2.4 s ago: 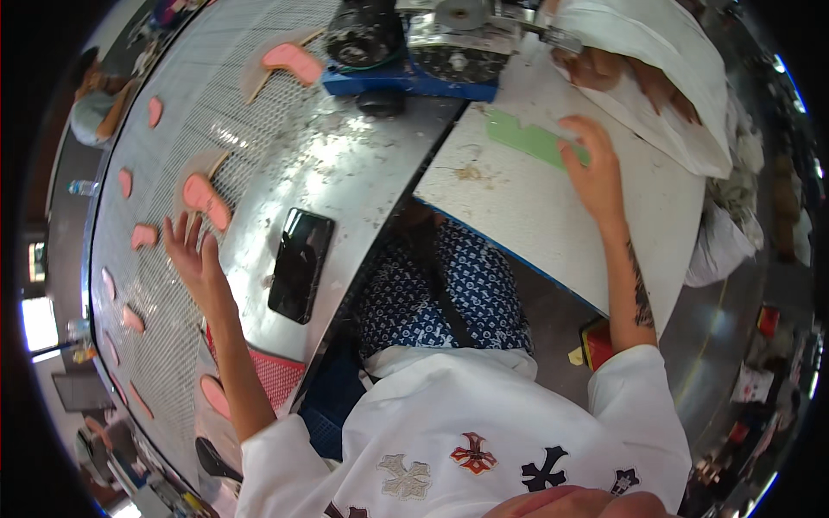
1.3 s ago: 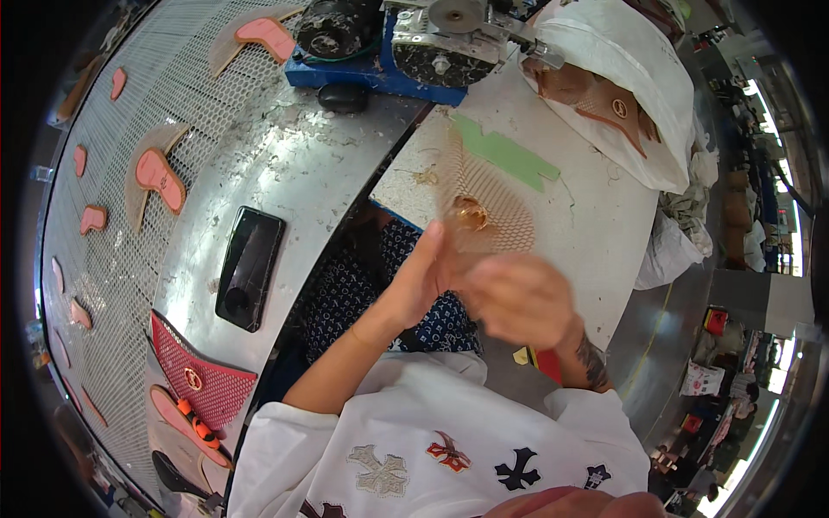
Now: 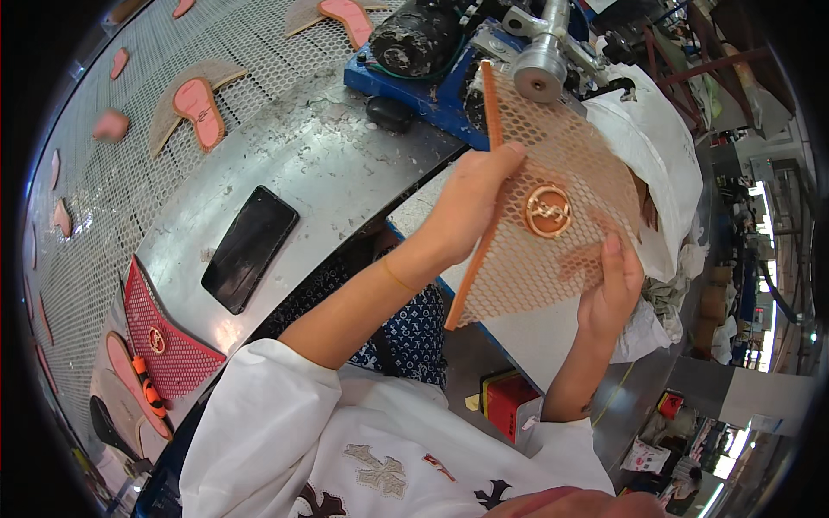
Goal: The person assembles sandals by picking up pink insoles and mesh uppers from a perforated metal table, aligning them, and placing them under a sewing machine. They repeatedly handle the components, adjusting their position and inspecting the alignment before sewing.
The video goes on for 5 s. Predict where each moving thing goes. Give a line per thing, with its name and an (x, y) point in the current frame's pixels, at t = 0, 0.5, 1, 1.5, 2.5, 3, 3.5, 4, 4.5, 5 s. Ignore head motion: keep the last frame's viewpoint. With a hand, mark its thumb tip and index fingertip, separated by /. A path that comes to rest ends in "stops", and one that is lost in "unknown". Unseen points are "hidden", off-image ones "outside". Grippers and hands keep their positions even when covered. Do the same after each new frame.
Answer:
tan mesh upper with gold emblem: (548, 210) (489, 184) (450, 179) (109, 224) (110, 160) (136, 141) stops
tan mesh upper with gold emblem: hidden hidden hidden hidden hidden hidden hidden hidden (602, 173) (453, 286)
pink insole: (111, 126) (111, 126) (111, 126) (111, 126) (111, 126) (123, 100) (91, 130) (137, 172) stops
left hand: (519, 148)/(539, 175) (451, 211)/(484, 233) (457, 232)/(511, 259) (153, 189)/(160, 152) (141, 157)/(129, 139) (144, 97)/(104, 116) (113, 144)/(73, 152) (141, 192)/(110, 167) (202, 256)/(173, 214) (448, 361)/(451, 283)
right hand: (613, 237)/(597, 212) (578, 171)/(551, 167) (538, 237)/(515, 243) (535, 242)/(519, 243) (540, 247)/(527, 247) (542, 256)/(528, 259) (540, 251)/(525, 254) (558, 226)/(558, 219) (605, 198)/(614, 183) (478, 316)/(484, 290)

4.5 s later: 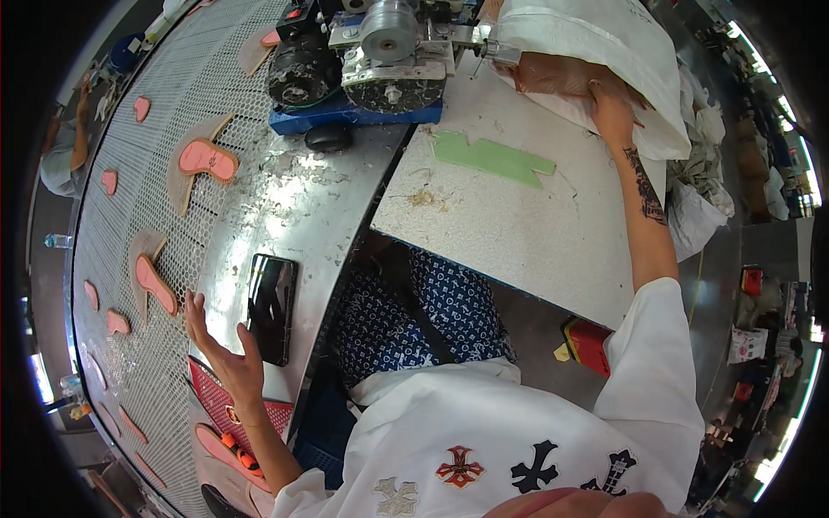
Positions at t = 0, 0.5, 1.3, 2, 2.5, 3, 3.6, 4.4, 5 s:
tan mesh upper with gold emblem: (576, 78) (469, 250) (551, 178) (433, 148) (447, 155) (339, 178) (108, 419) (139, 360) (147, 328)
pink insole: (118, 322) (118, 322) (118, 322) (118, 322) (118, 322) (118, 322) (118, 322) (118, 322) (115, 297)
left hand: (236, 325)/(193, 301) (490, 329)/(461, 250) (489, 126)/(524, 152) (358, 163)/(402, 172) (432, 202)/(498, 222) (337, 210)/(387, 195) (131, 395)/(115, 392) (138, 306)/(123, 312) (130, 305)/(115, 315)
right hand: (593, 100)/(593, 82) (505, 271)/(495, 242) (618, 180)/(586, 185) (486, 89)/(472, 109) (573, 151)/(550, 177) (552, 183)/(538, 199) (559, 178)/(547, 190) (571, 186)/(558, 195) (575, 196)/(560, 205)

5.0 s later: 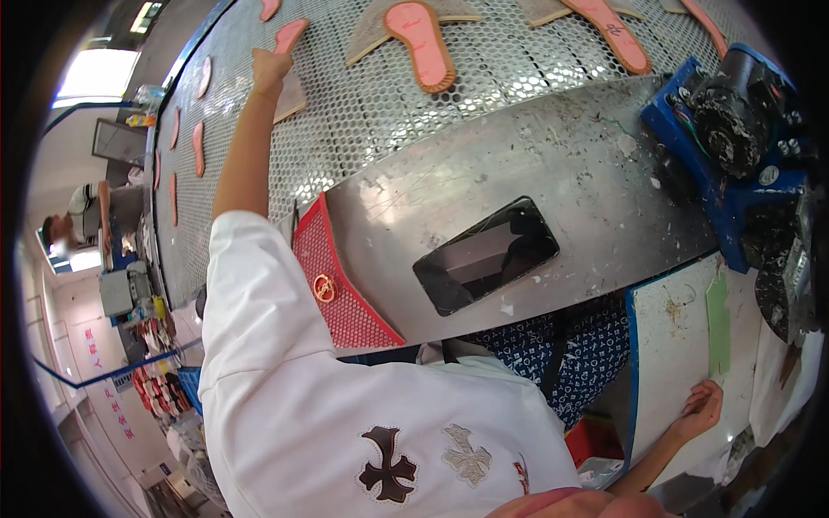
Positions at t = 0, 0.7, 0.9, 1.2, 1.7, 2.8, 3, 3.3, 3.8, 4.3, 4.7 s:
tan mesh upper with gold emblem: hidden hidden (776, 299) (767, 286) (778, 304) (662, 402) (676, 387) (705, 400) (741, 392) (748, 369) (729, 324)
pink insole: (289, 36) (290, 156) (322, 143) stops
left hand: (289, 56)/(262, 53) (308, 166)/(278, 134) (364, 195)/(343, 154) (410, 240)/(407, 206) (524, 324)/(563, 318) (679, 380)/(679, 367) (686, 359)/(679, 368) (724, 375)/(700, 399) (758, 339)/(751, 362) (761, 308)/(760, 338) (711, 329)/(695, 353)
right hand: (718, 393)/(706, 383) (734, 368)/(726, 363) (759, 341)/(766, 337) (756, 271)/(773, 268) (756, 312)/(762, 315) (640, 416)/(653, 402) (673, 405)/(702, 396) (696, 432)/(693, 413) (741, 437)/(733, 420) (755, 422)/(739, 410) (763, 363)/(749, 349)

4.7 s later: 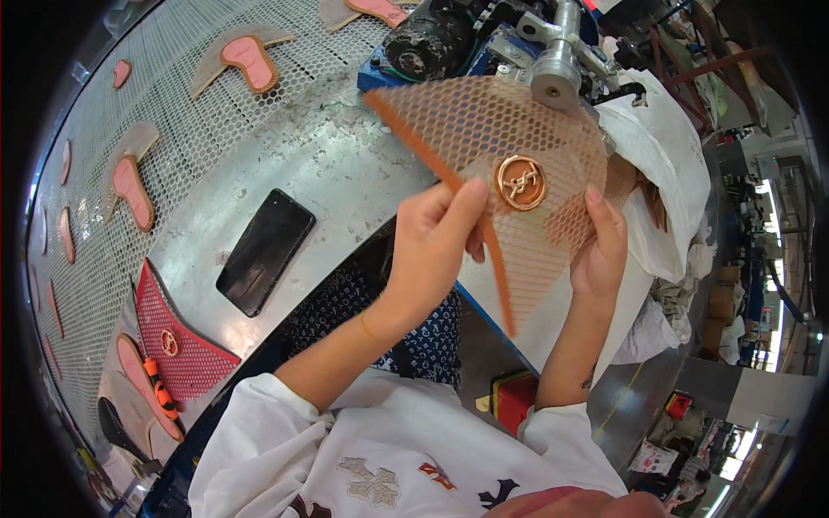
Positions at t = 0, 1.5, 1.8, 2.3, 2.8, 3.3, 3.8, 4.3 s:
tan mesh upper with gold emblem: (518, 179) (503, 233) (491, 226) (383, 201) (97, 222) (106, 252) (104, 236) (104, 236)
left hand: (481, 181)/(492, 218) (509, 275)/(532, 309) (497, 264)/(525, 300) (405, 233)/(454, 266) (104, 247)/(105, 210) (106, 278)/(90, 257) (101, 235)/(88, 230) (88, 234)/(76, 245)
right hand: (596, 192)/(571, 194) (524, 255)/(507, 261) (522, 244)/(503, 251) (518, 236)/(493, 247) (517, 240)/(496, 248) (533, 236)/(512, 242) (536, 240)/(518, 245) (539, 242)/(523, 247)

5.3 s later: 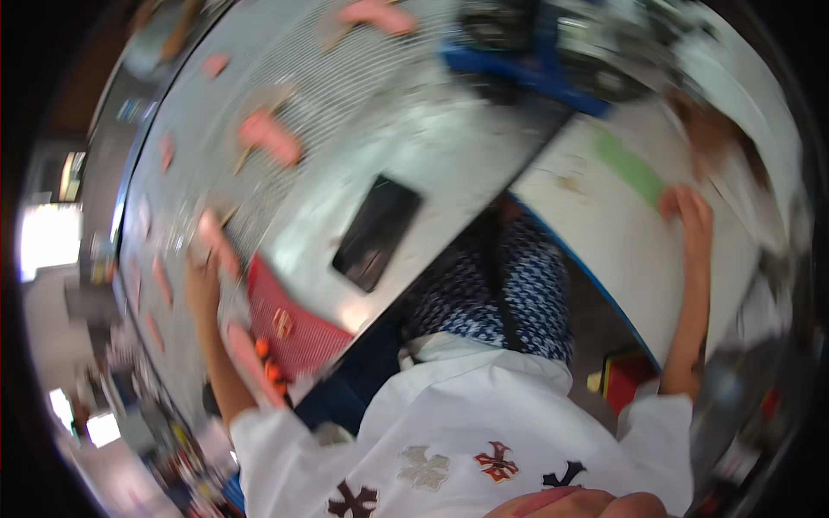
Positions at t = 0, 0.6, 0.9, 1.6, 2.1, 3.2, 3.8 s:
tan mesh upper with gold emblem: (706, 132) (693, 131) (714, 154) (619, 216) (675, 208) (548, 162) (407, 165)
left hand: (214, 260)/(195, 246) (275, 251)/(259, 211) (413, 230)/(432, 195) (564, 166)/(596, 183) (637, 120)/(667, 143) (576, 206)/(608, 219) (427, 180)/(483, 188)
right hand: (679, 184)/(666, 196) (690, 170)/(693, 163) (732, 212)/(734, 198) (658, 267)/(677, 222) (714, 276)/(706, 252) (634, 179)/(611, 187) (622, 185)/(598, 197)

